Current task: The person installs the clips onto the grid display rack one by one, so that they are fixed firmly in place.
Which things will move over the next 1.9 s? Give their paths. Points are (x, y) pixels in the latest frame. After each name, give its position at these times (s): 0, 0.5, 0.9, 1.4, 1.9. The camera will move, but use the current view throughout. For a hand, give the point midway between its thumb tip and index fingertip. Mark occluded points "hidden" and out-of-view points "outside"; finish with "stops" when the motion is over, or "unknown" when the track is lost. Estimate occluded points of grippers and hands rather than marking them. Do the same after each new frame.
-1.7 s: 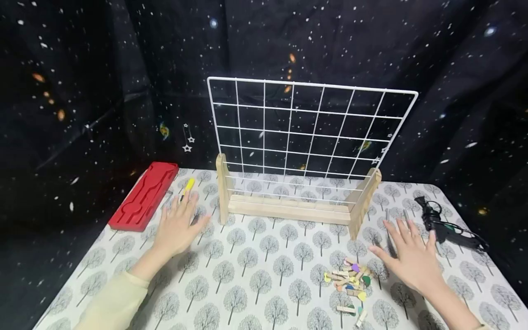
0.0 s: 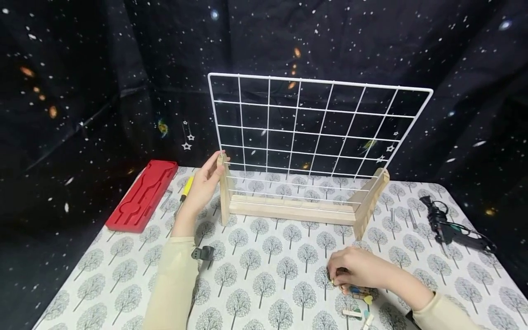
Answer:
yellow heart wooden clip: (336, 282) (333, 272) (326, 255) (246, 129) (204, 55)
right hand: (327, 278) (324, 269) (317, 254) (244, 135) (198, 52)

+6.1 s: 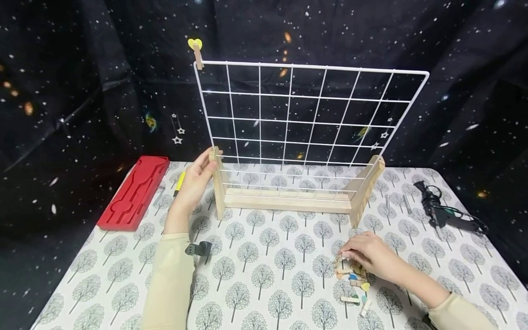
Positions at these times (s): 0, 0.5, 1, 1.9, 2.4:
purple heart wooden clip: (345, 256) (348, 255) (352, 253) (345, 177) (231, 50)
right hand: (337, 251) (339, 252) (345, 257) (335, 174) (235, 54)

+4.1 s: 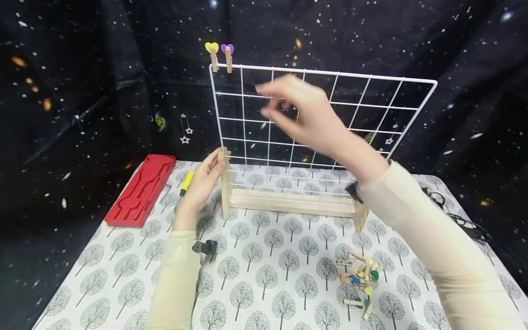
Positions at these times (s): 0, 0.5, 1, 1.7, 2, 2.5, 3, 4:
pink heart wooden clip: (358, 257) (358, 256) (358, 255) (361, 251) (363, 241) (330, 190) (259, 88) (246, 60)
right hand: (259, 104) (336, 240) (347, 249) (349, 250) (349, 242) (319, 191) (250, 93) (238, 62)

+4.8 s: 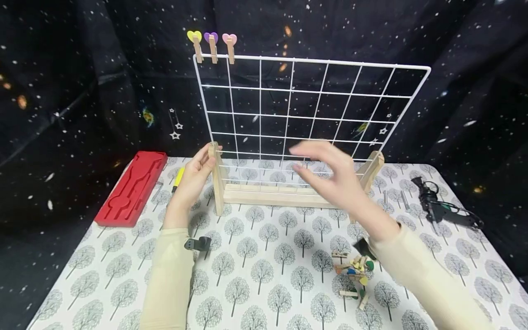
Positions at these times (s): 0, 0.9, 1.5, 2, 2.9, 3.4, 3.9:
white heart wooden clip: (339, 255) (339, 255) (343, 247) (345, 254) (344, 254) (343, 186) (279, 85)
right hand: (290, 161) (338, 251) (336, 245) (340, 249) (338, 253) (334, 186) (272, 86)

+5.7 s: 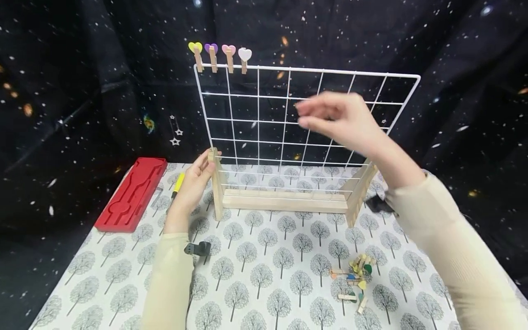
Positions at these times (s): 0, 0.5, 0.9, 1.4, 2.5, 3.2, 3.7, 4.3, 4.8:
orange heart wooden clip: (338, 272) (338, 272) (336, 271) (335, 274) (316, 216) (271, 53) (266, 56) (260, 61) (261, 61)
right hand: (294, 118) (326, 242) (328, 267) (329, 273) (310, 217) (268, 51) (262, 52) (258, 57) (256, 55)

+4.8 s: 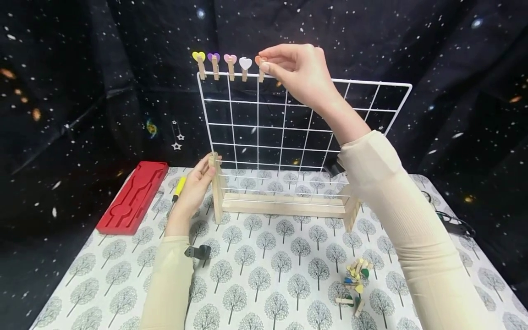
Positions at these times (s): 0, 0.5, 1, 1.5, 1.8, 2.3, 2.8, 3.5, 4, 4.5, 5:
blue heart wooden clip: (350, 280) (350, 280) (350, 280) (350, 280) (348, 276) (346, 277) (350, 274) (295, 147) (276, 62) (278, 70) (275, 70)
right hand: (256, 64) (290, 107) (319, 241) (346, 272) (341, 274) (337, 277) (339, 271) (288, 148) (271, 60) (273, 67) (269, 67)

